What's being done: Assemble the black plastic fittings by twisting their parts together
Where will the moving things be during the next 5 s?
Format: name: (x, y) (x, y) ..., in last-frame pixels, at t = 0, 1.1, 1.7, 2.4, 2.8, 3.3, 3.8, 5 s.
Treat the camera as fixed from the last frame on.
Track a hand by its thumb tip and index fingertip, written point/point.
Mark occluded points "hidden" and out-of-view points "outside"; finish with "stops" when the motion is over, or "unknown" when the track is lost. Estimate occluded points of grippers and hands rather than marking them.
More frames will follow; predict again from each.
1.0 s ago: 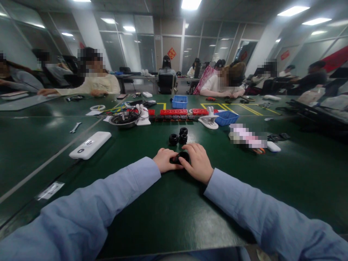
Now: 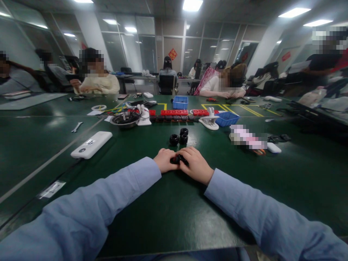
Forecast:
right hand: (181, 161)/(176, 157) (186, 161)/(181, 167) (175, 158)/(183, 152) (183, 162)/(177, 158) (187, 163)/(179, 165) (186, 162)/(180, 166) (185, 159)/(181, 151) (186, 165)/(176, 160)

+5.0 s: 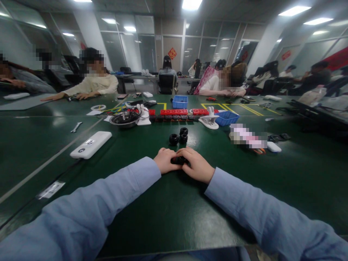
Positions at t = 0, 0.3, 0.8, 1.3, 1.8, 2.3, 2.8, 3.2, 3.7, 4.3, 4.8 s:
right hand: (186, 165)/(176, 160) (189, 163)/(178, 163) (185, 160)/(178, 166) (188, 158)/(177, 155) (176, 157)/(179, 147) (179, 161)/(176, 156) (184, 164)/(174, 164) (183, 161)/(179, 170) (185, 161)/(181, 170) (179, 156)/(185, 146) (177, 160)/(182, 153)

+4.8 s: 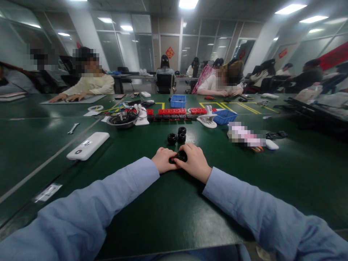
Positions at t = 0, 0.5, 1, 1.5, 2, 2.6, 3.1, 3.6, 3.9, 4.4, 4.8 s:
right hand: (176, 159)/(180, 153) (181, 163)/(175, 158) (186, 164)/(175, 162) (186, 160)/(182, 167) (179, 161)/(176, 147) (178, 162)/(174, 150) (177, 163)/(175, 152) (177, 163)/(175, 152) stops

